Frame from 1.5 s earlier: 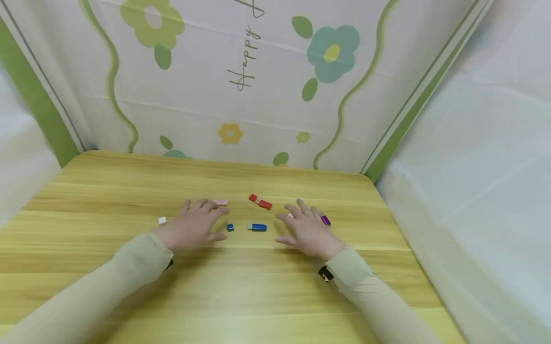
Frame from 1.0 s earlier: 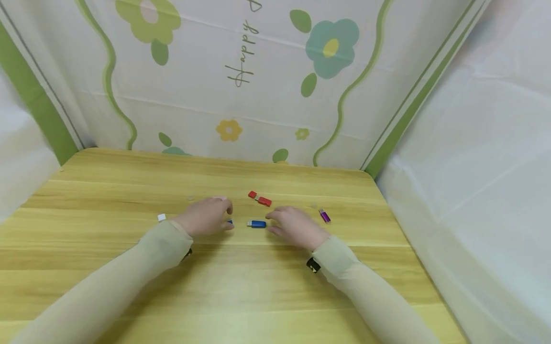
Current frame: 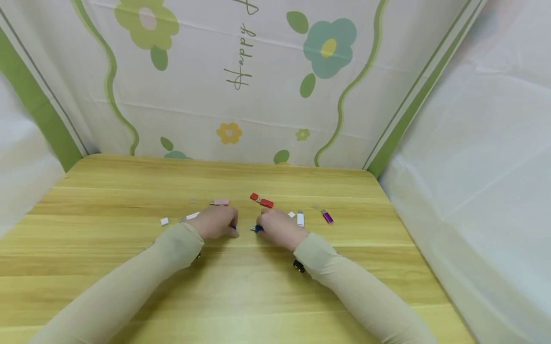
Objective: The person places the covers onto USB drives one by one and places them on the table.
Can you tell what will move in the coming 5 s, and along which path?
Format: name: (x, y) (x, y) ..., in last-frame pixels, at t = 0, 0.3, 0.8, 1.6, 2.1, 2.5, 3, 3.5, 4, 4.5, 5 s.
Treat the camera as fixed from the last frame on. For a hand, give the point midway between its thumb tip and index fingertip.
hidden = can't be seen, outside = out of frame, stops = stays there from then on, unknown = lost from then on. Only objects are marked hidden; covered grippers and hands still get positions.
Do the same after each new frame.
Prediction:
blue USB drive: (258, 228) (263, 231) (267, 236) (265, 247) (262, 248) (261, 251) (259, 253) (257, 255) (256, 256) stops
blue USB cap: (233, 227) (235, 234) (234, 235) (235, 249) (238, 247) (241, 251) (243, 252) (244, 254) stops
left hand: (234, 234) (235, 242) (235, 243) (233, 255) (238, 253) (242, 255) (245, 256) (245, 259) (247, 260) (248, 262) (247, 266)
right hand: (259, 233) (266, 237) (268, 243) (265, 251) (262, 253) (260, 256) (259, 258) (258, 259) (256, 260) stops

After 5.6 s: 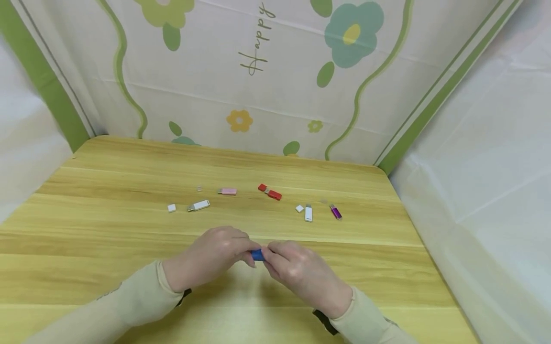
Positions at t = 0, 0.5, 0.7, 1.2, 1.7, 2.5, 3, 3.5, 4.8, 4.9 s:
blue USB drive: (261, 255) (260, 255) (261, 260) (261, 259) (261, 248) (263, 226) (265, 218) stops
blue USB cap: (255, 255) (255, 255) (254, 258) (255, 257) (254, 246) (257, 226) (259, 218) stops
left hand: (257, 262) (258, 263) (258, 266) (254, 266) (253, 255) (255, 232) (256, 223) (253, 217) (256, 213) (256, 213)
right hand: (264, 260) (262, 261) (261, 265) (261, 263) (258, 252) (263, 231) (264, 223) (267, 219) stops

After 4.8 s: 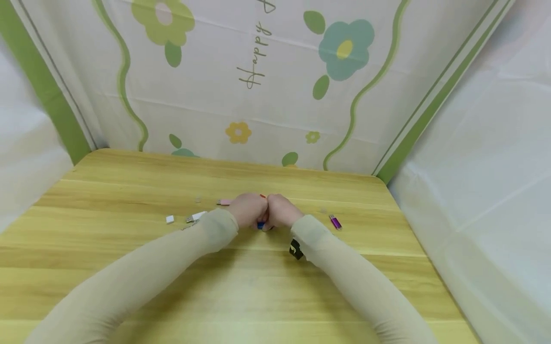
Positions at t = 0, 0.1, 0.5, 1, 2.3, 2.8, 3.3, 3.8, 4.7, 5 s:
red USB drive: hidden hidden hidden (274, 204) (280, 203) (292, 210) (309, 226) (299, 234) (276, 242) (269, 245)
red USB cap: (263, 196) (263, 196) (263, 196) (262, 198) (256, 197) (249, 198) (227, 218) (226, 232) (238, 244) (240, 246)
left hand: (255, 222) (255, 221) (253, 228) (255, 206) (254, 202) (245, 205) (227, 221) (223, 233) (235, 245) (237, 247)
right hand: (263, 227) (263, 227) (263, 231) (275, 210) (282, 210) (292, 218) (309, 230) (301, 235) (279, 245) (271, 248)

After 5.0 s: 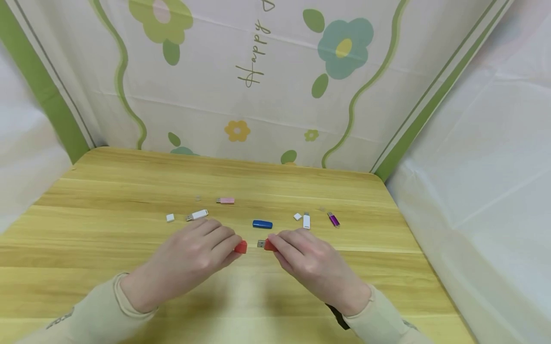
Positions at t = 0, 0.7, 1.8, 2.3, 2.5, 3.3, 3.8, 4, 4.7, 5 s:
red USB drive: (269, 245) (260, 253) (255, 257) (254, 257) (254, 257) (256, 251) (255, 258) (256, 260) (257, 256) (265, 242)
red USB cap: (241, 247) (244, 252) (245, 257) (247, 258) (250, 257) (246, 250) (246, 257) (247, 260) (248, 256) (256, 242)
left hand: (237, 247) (240, 252) (242, 259) (245, 261) (248, 261) (249, 253) (243, 262) (245, 266) (248, 267) (255, 253)
right hand: (271, 247) (261, 253) (256, 258) (255, 257) (256, 256) (255, 253) (252, 260) (252, 263) (252, 262) (259, 249)

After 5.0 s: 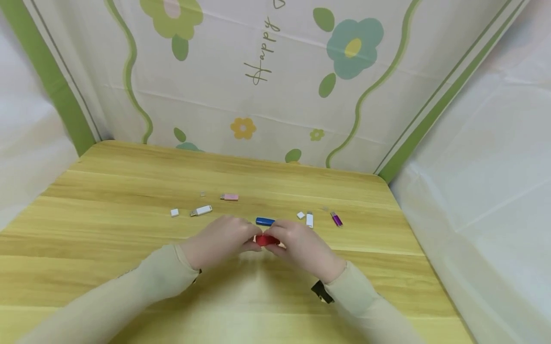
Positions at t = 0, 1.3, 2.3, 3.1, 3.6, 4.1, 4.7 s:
red USB drive: (269, 240) (272, 201) (270, 200) (270, 201) (270, 203) (270, 207) (270, 209)
red USB cap: (260, 240) (267, 202) (266, 200) (266, 202) (265, 203) stops
left hand: (259, 250) (261, 205) (262, 205) (264, 204) (263, 205) (258, 203) (223, 194)
right hand: (264, 246) (266, 209) (266, 208) (266, 207) (266, 208) (265, 206) (259, 200)

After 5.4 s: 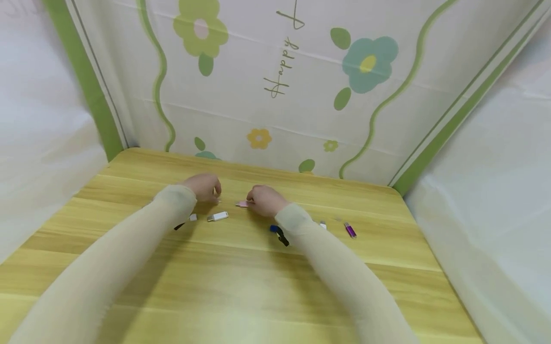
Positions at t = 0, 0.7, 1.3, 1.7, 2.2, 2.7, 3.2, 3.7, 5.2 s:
pink USB drive: (244, 204) (244, 207) (253, 199) (267, 215) (281, 247) (285, 262) (281, 272) (277, 273) (274, 275)
clear USB cap: (217, 200) hidden hidden (236, 211) (247, 242) (260, 262) (264, 270) stops
left hand: (217, 200) (216, 202) (225, 200) (237, 218) (247, 249) (261, 267) (266, 275) (267, 279) (266, 284)
right hand: (246, 206) (246, 210) (258, 207) (270, 224) (285, 254) (286, 268) (283, 278) (279, 278) (274, 279)

